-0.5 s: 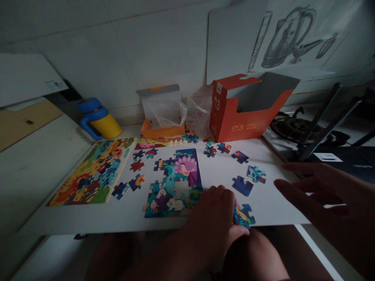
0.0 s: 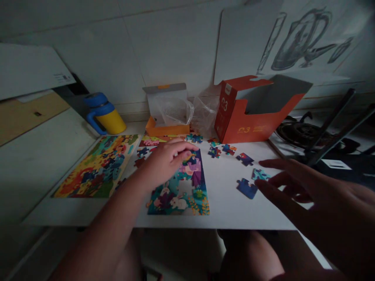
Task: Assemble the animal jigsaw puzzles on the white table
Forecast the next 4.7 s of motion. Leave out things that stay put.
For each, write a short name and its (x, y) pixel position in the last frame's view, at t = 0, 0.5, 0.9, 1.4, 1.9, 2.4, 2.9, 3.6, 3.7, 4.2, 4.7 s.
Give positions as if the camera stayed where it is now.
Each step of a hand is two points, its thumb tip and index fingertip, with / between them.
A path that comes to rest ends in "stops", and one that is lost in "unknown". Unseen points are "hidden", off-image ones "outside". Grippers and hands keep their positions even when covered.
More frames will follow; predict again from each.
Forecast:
dark blue puzzle piece: (247, 188) (247, 188) (247, 188) (247, 188) (247, 188) (245, 184) (198, 189) (180, 178) (181, 178) (184, 157) (163, 137)
navy puzzle piece with green and yellow leaves: (189, 158) (172, 153) (174, 151) (174, 152) (174, 152) (174, 153) (174, 153) (174, 153) (173, 153) (174, 155) (175, 157)
left hand: (191, 154)/(199, 152) (176, 149)/(180, 148) (179, 152)/(180, 150) (180, 156)/(181, 155) (180, 156)/(181, 154) (180, 155)/(180, 154) (180, 155)/(180, 155) (179, 154)/(180, 155) (179, 153)/(180, 154) (184, 153)/(183, 156) (163, 132)/(163, 136)

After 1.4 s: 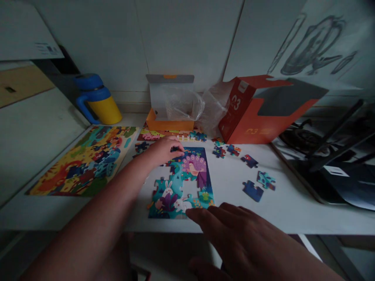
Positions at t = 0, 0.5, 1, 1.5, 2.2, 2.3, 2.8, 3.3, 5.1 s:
dark blue puzzle piece: (253, 190) (253, 190) (252, 186) (210, 192) (188, 178) (190, 178) (194, 155) (168, 131) (170, 135)
left hand: (183, 154)/(184, 152) (183, 153)/(184, 152) (183, 152)/(183, 152) (183, 153)/(183, 152) (183, 151)/(183, 152) (183, 150)/(184, 152) (192, 151)/(189, 154) (167, 126)/(167, 130) (171, 130)/(171, 133)
right hand: (196, 262)/(189, 216) (257, 185)/(265, 178) (247, 190)/(252, 184) (211, 185)/(205, 184) (196, 176)/(188, 171) (197, 172)/(190, 168) (200, 159)/(201, 159) (191, 225)/(183, 200) (219, 157)/(224, 159)

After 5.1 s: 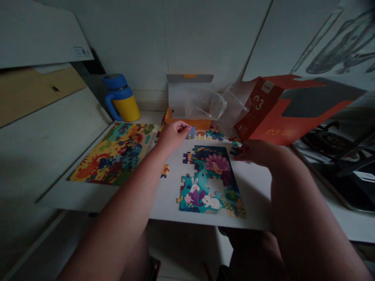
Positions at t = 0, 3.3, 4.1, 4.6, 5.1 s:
light blue patterned puzzle piece: hidden (127, 164) (117, 158) (59, 142) (124, 151)
left hand: (191, 128)/(190, 131) (130, 172)/(130, 162) (122, 159)/(121, 156) (63, 145)/(53, 135) (122, 149)/(126, 144)
right hand: (236, 156)/(242, 158) (227, 141)/(234, 147) stops

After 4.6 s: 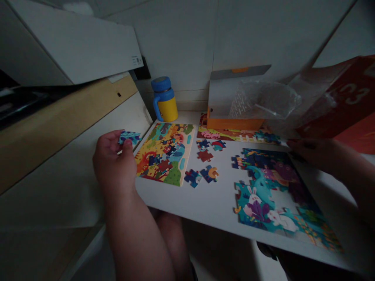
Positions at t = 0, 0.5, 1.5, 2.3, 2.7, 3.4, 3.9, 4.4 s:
light blue patterned puzzle piece: (129, 138) (175, 149) (180, 154) stops
left hand: (130, 141)/(123, 132) (172, 147)/(174, 143) (179, 154)/(179, 151) (135, 138)/(133, 141) (136, 139)/(133, 140) (139, 142)/(132, 145) stops

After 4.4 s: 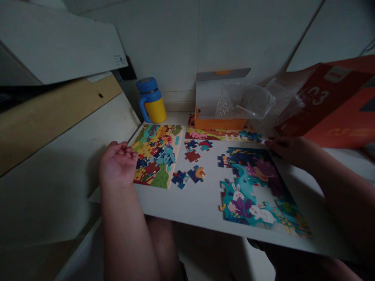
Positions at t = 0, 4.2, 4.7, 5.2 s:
teal and red puzzle piece: hidden (270, 140) (254, 144) (255, 155)
right hand: (266, 145)/(271, 151) (271, 143)/(280, 146) (260, 145)/(258, 139) (255, 150)/(259, 151)

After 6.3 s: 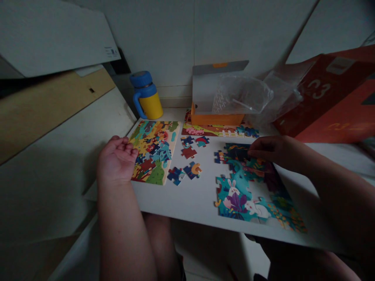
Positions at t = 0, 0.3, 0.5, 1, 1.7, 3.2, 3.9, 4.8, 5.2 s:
left hand: (126, 141)/(117, 143) (125, 141)/(117, 142) (125, 141)/(117, 142) (147, 140)/(144, 136) (159, 142)/(161, 140) (166, 127)/(161, 125) (178, 143)/(177, 134) (205, 176)/(198, 169) (211, 180)/(206, 169)

